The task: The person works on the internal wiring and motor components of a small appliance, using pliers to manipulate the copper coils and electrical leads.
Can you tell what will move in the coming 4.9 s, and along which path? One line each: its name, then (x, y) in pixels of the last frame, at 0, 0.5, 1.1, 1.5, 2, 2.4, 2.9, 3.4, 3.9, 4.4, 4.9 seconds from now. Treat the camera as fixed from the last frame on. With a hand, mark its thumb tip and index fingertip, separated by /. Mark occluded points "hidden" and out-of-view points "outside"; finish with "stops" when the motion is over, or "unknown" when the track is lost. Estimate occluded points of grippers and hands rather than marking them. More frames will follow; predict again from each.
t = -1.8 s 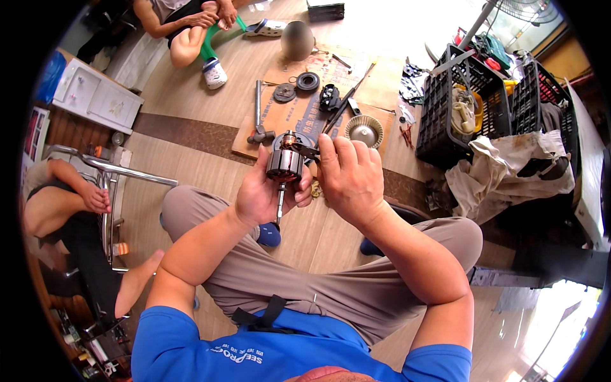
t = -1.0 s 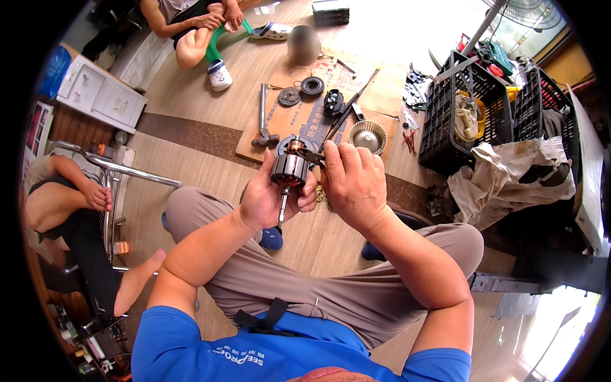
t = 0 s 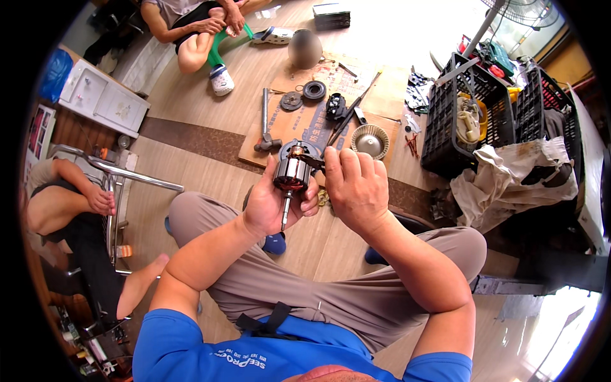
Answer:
motor armature with copper windings: (293, 172) (292, 172) (294, 173) (295, 173) (298, 174) (299, 176) (299, 176) (291, 175) (282, 180) (294, 157) (284, 151)
yellow-handled pliers: (320, 164) (320, 166) (322, 168) (323, 164) (323, 167) (325, 168) (323, 166) (323, 169) (320, 176) (347, 197) (367, 212)
left hand: (268, 152)/(309, 179) (272, 150)/(305, 176) (274, 152)/(310, 176) (271, 152)/(313, 173) (270, 156)/(316, 179) (270, 155)/(315, 188) (270, 156)/(313, 188) (274, 149)/(305, 177) (274, 150)/(298, 169) (271, 149)/(299, 137) (273, 155)/(289, 131)
right hand: (335, 172)/(335, 149) (336, 174)/(333, 156) (338, 175)/(337, 154) (340, 173)/(338, 150) (338, 176)/(337, 152) (337, 174)/(337, 152) (339, 174)/(337, 150) (340, 178)/(336, 160) (336, 184)/(334, 171) (369, 199)/(375, 195) (353, 155)/(356, 158)

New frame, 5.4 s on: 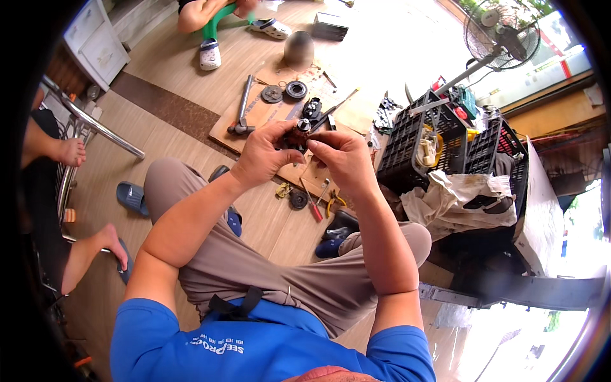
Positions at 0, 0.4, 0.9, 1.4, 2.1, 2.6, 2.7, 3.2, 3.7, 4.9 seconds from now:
motor armature with copper windings: (296, 139) (292, 147) (280, 126) (292, 138) (292, 144) (299, 162) (299, 162) (284, 143) (272, 124) (282, 168)
left hand: (302, 157)/(303, 125) (299, 165)/(297, 130) (269, 125)/(279, 116) (281, 143)/(285, 117) (274, 146)/(296, 119) (283, 158)/(307, 138) (286, 159)/(309, 142) (288, 145)/(289, 133) (258, 110)/(277, 114) (286, 162)/(294, 160)
right hand: (311, 143)/(307, 140) (304, 146)/(303, 150) (302, 168)/(303, 160) (303, 152)/(293, 160) (311, 157)/(305, 160) (319, 156)/(310, 157) (322, 154)/(314, 157) (319, 176)/(317, 174) (341, 171)/(344, 174) (324, 180)/(323, 143)

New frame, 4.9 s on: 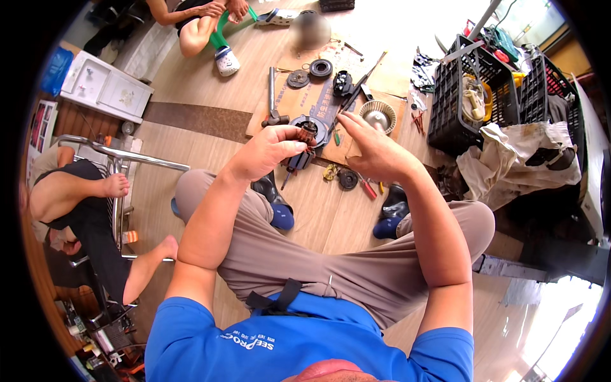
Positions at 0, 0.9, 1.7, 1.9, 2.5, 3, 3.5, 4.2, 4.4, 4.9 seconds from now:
motor armature with copper windings: (300, 153) (302, 148) (291, 129) (294, 132) (305, 140) (303, 140) (296, 129) (295, 127) (304, 133) (306, 139)
left hand: (302, 146)/(313, 142) (311, 141)/(310, 135) (297, 120)/(297, 115) (299, 125)/(298, 117) (314, 146)/(312, 132) (311, 138)/(308, 126) (277, 112)/(300, 112) (304, 124)/(298, 115) (314, 137)/(309, 124) (316, 147)/(314, 128)
right hand: (354, 156)/(343, 116) (315, 157)/(322, 159) (383, 110)/(390, 113) (380, 112)/(388, 116) (328, 143)/(319, 130) (319, 148)/(324, 143) (363, 132)/(362, 132) (381, 114)/(385, 113) (365, 134)/(355, 112) (325, 148)/(326, 141)

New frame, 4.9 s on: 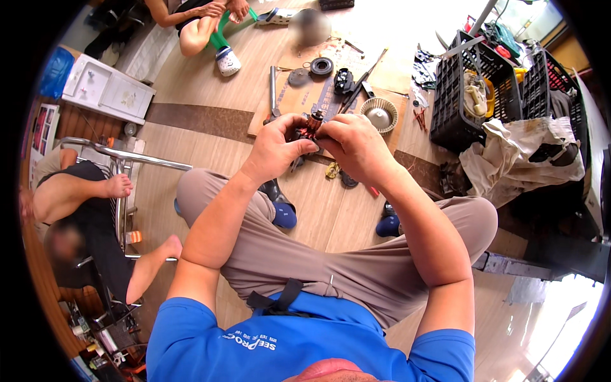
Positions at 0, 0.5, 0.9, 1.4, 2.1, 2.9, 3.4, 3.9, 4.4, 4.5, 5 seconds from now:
motor armature with copper windings: (305, 137) (288, 113) (297, 137) (304, 141) (309, 128) (318, 134) (305, 136) (281, 111) (282, 111) (285, 117) (297, 131)
left hand: (315, 144)/(313, 125) (270, 100)/(289, 106) (291, 119)/(303, 117) (300, 125)/(309, 123) (309, 133)/(313, 127) (317, 134)/(323, 125) (308, 134)/(309, 121) (263, 103)/(285, 101) (257, 103)/(283, 92) (261, 108)/(285, 94) (286, 120)/(301, 108)
right hand: (324, 145)/(325, 138) (328, 151)/(327, 151) (374, 116)/(371, 118) (355, 133)/(350, 125) (316, 142)/(312, 131) (331, 141)/(319, 125) (328, 140)/(327, 136) (345, 135)/(344, 134) (350, 135)/(348, 135) (362, 123)/(359, 124) (390, 103)/(393, 99)

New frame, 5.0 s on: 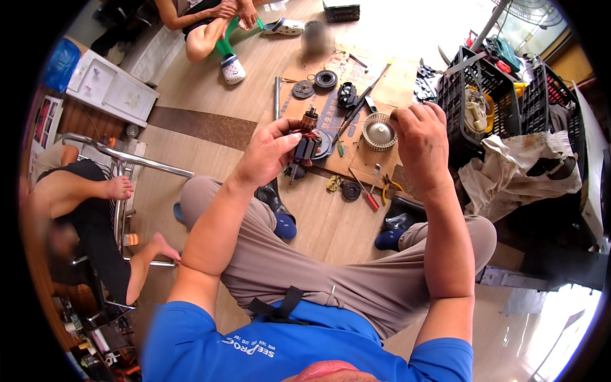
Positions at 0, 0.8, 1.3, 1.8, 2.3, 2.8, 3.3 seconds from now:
motor armature with copper windings: (305, 145) (315, 156) (310, 160) (313, 158) (294, 127) (305, 146) (308, 143)
left hand: (294, 134)/(309, 122) (309, 149)/(318, 138) (314, 156)/(319, 144) (319, 157)/(322, 148) (277, 116)/(300, 119) (295, 132)/(309, 126) (304, 134)/(310, 127)
right hand: (396, 122)/(399, 118) (340, 161)/(328, 142) (329, 160)/(327, 159) (328, 163)/(330, 157) (333, 169)/(335, 167) (392, 129)/(391, 130) (393, 137)/(389, 134)

